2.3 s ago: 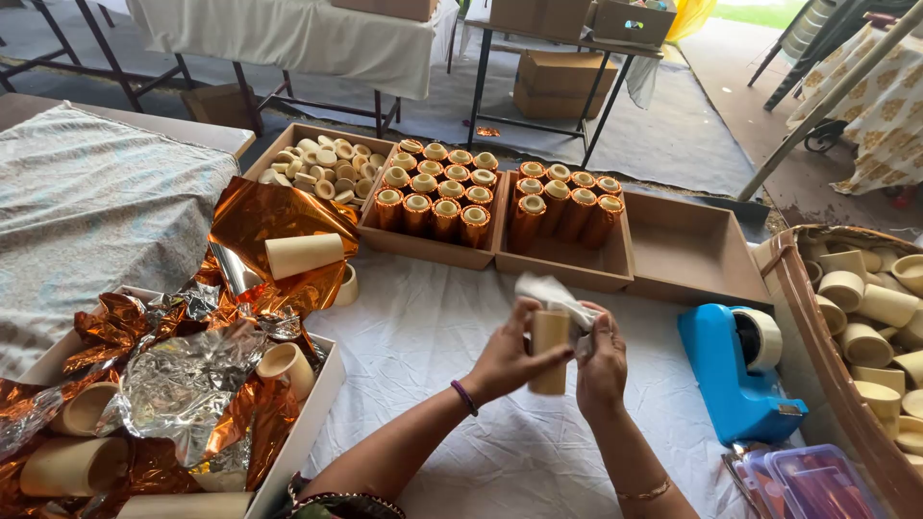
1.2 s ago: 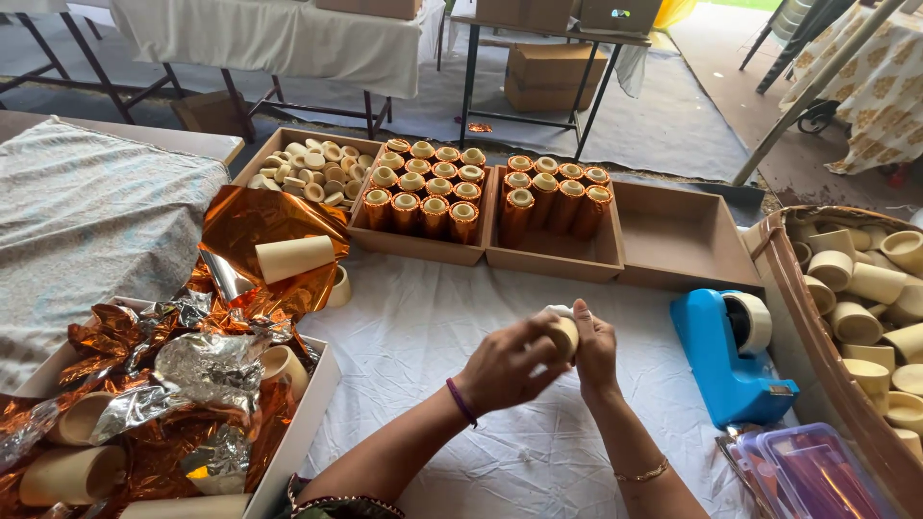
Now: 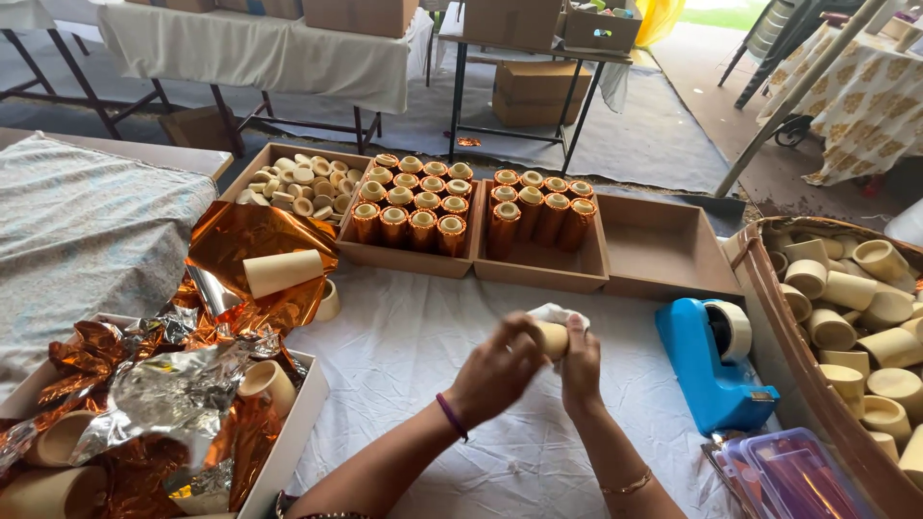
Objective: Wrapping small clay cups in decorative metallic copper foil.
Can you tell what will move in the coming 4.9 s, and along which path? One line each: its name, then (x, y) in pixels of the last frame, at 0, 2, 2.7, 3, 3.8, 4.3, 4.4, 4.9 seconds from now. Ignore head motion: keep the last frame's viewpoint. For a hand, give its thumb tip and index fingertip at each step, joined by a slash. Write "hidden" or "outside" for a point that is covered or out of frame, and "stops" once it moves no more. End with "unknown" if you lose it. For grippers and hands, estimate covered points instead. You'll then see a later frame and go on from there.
cream cylindrical clay cup: (547, 339) (493, 342) (474, 354) (478, 348) (486, 333) (498, 343) (504, 335) (505, 338)
white wiping cloth: (560, 316) (510, 328) (493, 339) (486, 344) (501, 325) (508, 323) (523, 338) (524, 335)
right hand: (575, 318)/(549, 327) (490, 363)/(507, 328) (484, 375)/(498, 358) (483, 380)/(494, 363) (494, 364)/(506, 331) (489, 361)/(499, 332) (497, 357)/(501, 327) (500, 359)/(506, 327)

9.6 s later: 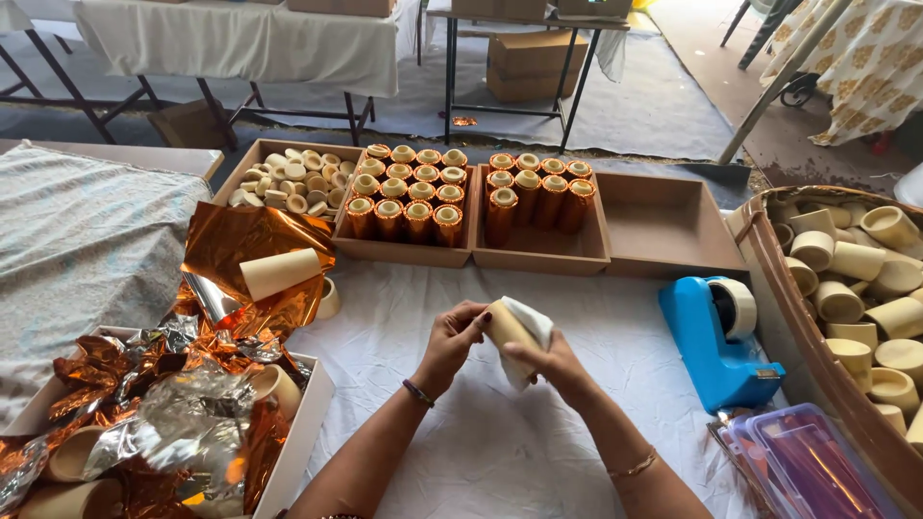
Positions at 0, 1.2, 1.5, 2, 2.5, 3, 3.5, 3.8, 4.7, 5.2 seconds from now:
cream cylindrical clay cup: (511, 333) (519, 332) (517, 344) (505, 364) (502, 322) (520, 321) (498, 325) (531, 319) (482, 326) (518, 318)
white wiping cloth: (529, 326) (519, 306) (538, 329) (537, 322) (546, 316) (562, 313) (531, 324) (575, 309) (510, 340) (563, 313)
left hand: (487, 317)/(497, 312) (516, 345)/(519, 332) (537, 368)/(518, 322) (510, 336)/(521, 318) (492, 323)/(488, 303) (509, 339)/(512, 307) (463, 299)/(476, 316) (514, 337)/(510, 303) (451, 298)/(467, 306) (500, 324)/(492, 302)
right hand: (509, 348)/(512, 325) (547, 311)/(518, 327) (530, 325)/(512, 332) (517, 325)/(522, 322) (529, 323)/(526, 316) (553, 305)/(543, 304) (509, 332)/(522, 320) (563, 305)/(553, 306) (491, 346)/(505, 330) (551, 309)/(545, 306)

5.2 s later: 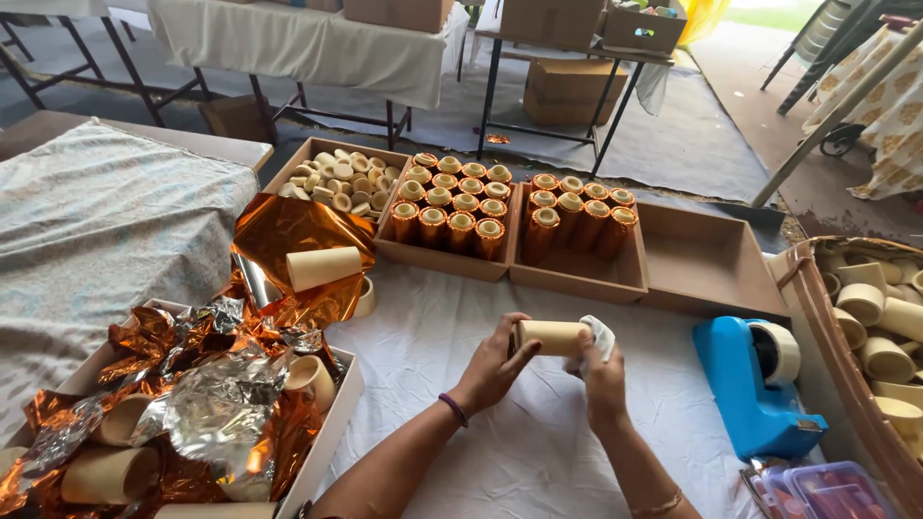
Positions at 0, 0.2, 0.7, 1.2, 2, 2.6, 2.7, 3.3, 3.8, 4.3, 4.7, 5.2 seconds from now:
cream cylindrical clay cup: (551, 339) (519, 346) (541, 336) (554, 332) (548, 335) (540, 328) (549, 346) (550, 343) (534, 334) (509, 348) (548, 337) (554, 338)
white wiping cloth: (597, 339) (555, 364) (590, 337) (601, 333) (595, 336) (594, 333) (595, 338) (592, 336) (584, 340) (542, 364) (596, 338) (596, 335)
left hand: (534, 343)/(527, 319) (486, 309)/(499, 331) (523, 329)/(518, 317) (533, 339)/(528, 309) (528, 335)/(519, 319) (521, 332)/(513, 305) (545, 363)/(524, 325) (537, 358)/(536, 325) (515, 327)/(513, 326) (483, 309)/(494, 337) (529, 341)/(523, 321) (537, 348)/(531, 318)
right hand: (586, 333)/(578, 330) (526, 371)/(551, 347) (572, 337)/(567, 333) (583, 331)/(578, 325) (581, 334)/(573, 331) (575, 336)/(569, 331) (587, 337)/(577, 334) (581, 331)/(572, 331) (554, 350)/(560, 335) (520, 372)/(534, 356) (582, 337)/(571, 337) (583, 331)/(576, 329)

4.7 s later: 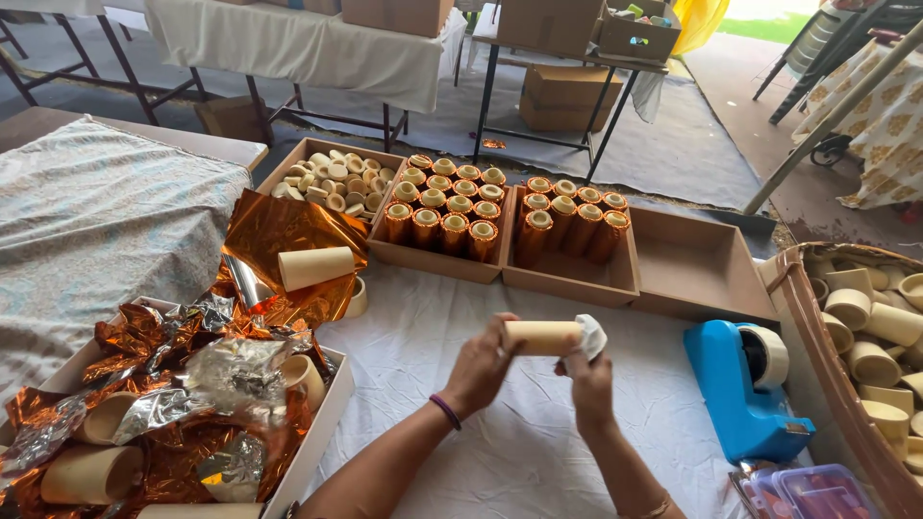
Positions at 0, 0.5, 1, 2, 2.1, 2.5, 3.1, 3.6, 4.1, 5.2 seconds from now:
cream cylindrical clay cup: (542, 337) (548, 338) (524, 334) (525, 336) (512, 345) (548, 341) (552, 340) (545, 337) (521, 341) (516, 352)
white wiping cloth: (590, 339) (590, 336) (570, 339) (576, 345) (549, 358) (591, 332) (597, 335) (593, 340) (568, 350) (538, 347)
left hand: (524, 340)/(518, 321) (532, 347)/(526, 318) (506, 332)/(505, 319) (509, 326)/(502, 310) (488, 310)/(494, 328) (538, 362)/(531, 324) (534, 352)/(528, 323) (526, 339)/(520, 322) (496, 317)/(501, 321) (514, 331)/(515, 340)
right hand: (576, 337)/(565, 338) (577, 332)/(571, 330) (549, 344)/(549, 334) (556, 348)/(555, 335) (529, 361)/(542, 348) (580, 330)/(573, 328) (580, 333)/(572, 331) (569, 343)/(562, 339) (539, 359)/(541, 358) (508, 381)/(526, 353)

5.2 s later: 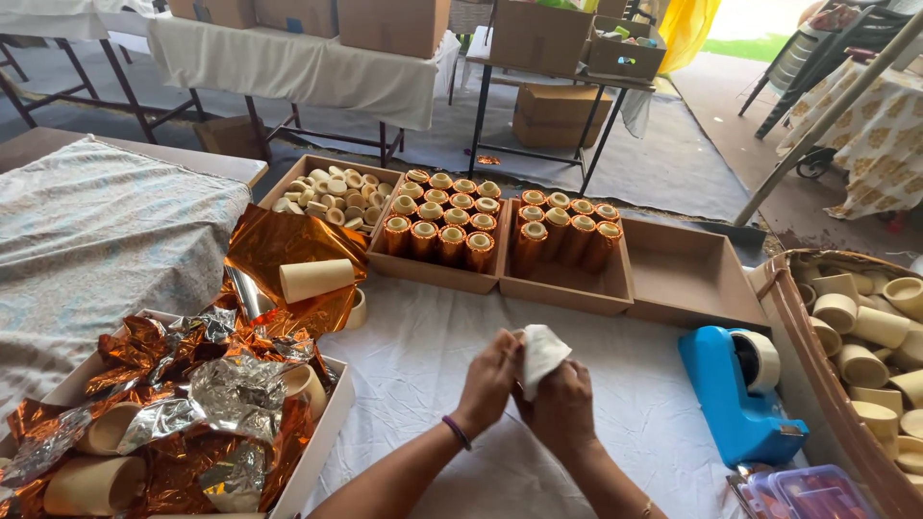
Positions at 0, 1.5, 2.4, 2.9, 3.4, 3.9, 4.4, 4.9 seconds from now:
cream cylindrical clay cup: (519, 360) (530, 352) (535, 360) (537, 375) (535, 361) (554, 356) (533, 348) (507, 356)
white wiping cloth: (541, 355) (552, 349) (558, 351) (554, 357) (574, 336) (590, 362) (579, 358) (542, 376)
left hand: (517, 339)/(519, 349) (515, 337)/(521, 335) (514, 337)/(530, 332) (518, 344)/(529, 334) (539, 357)/(543, 337) (548, 383)/(547, 340) (515, 335)/(517, 333) (474, 321)/(488, 345)
right hand: (512, 389)/(530, 361) (523, 384)/(535, 365) (530, 380)/(533, 361) (533, 371)/(531, 358) (552, 357)/(564, 334) (582, 340)/(572, 346) (561, 350)/(556, 353) (523, 376)/(532, 369)

